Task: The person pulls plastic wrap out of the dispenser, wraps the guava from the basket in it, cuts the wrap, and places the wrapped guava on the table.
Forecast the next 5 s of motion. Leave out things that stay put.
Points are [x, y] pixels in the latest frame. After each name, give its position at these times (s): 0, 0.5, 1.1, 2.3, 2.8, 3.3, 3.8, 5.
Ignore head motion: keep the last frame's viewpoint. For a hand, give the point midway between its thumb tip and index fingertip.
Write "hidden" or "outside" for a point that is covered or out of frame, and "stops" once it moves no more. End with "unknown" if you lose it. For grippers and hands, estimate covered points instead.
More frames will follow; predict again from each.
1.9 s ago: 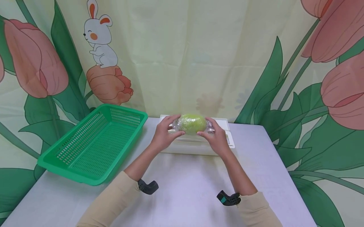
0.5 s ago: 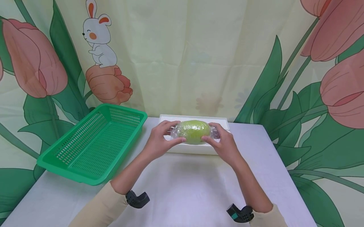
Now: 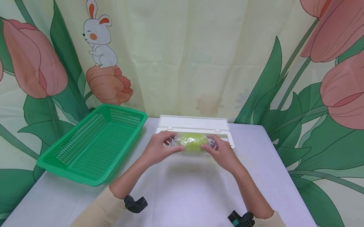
green guava: [192, 142] [191, 153] [188, 158] [188, 164] stops
clear plastic wrap sheet: [192, 142] [191, 152] [188, 156] [189, 159] stops
small green slide cutter: hidden [158, 141] [158, 141] [158, 141] [158, 141] [158, 141] [158, 140] [174, 142]
left hand: [184, 144] [183, 155] [182, 160] [175, 153] [166, 145] [165, 143] [163, 141] [169, 143]
right hand: [204, 143] [201, 154] [197, 157] [206, 154] [218, 149] [225, 146] [226, 143] unknown

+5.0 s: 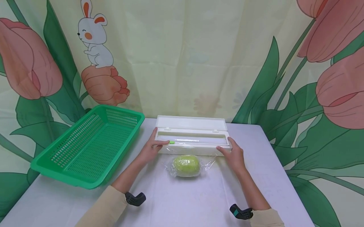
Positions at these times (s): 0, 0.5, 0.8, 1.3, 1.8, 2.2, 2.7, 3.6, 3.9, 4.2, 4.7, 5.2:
small green slide cutter: [172, 143] [173, 142] [173, 142] [173, 142] [173, 142] [172, 142] [173, 142] [229, 145] stops
left hand: [167, 144] [166, 143] [168, 142] [170, 142] [172, 143] [172, 144] [172, 144] [171, 144] [172, 143] [169, 144] [170, 148] [183, 161]

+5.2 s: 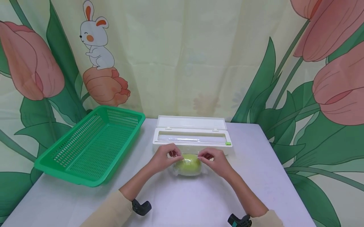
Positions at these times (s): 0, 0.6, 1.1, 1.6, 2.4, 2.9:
green guava: [188, 164] [187, 165] [189, 167] [189, 162] [187, 155] [188, 154]
clear plastic wrap sheet: [188, 163] [188, 164] [189, 166] [188, 162] [187, 155] [188, 153]
left hand: [183, 159] [185, 161] [188, 161] [187, 157] [188, 138] [189, 141]
right hand: [200, 159] [199, 159] [194, 161] [193, 163] [191, 155] [191, 154]

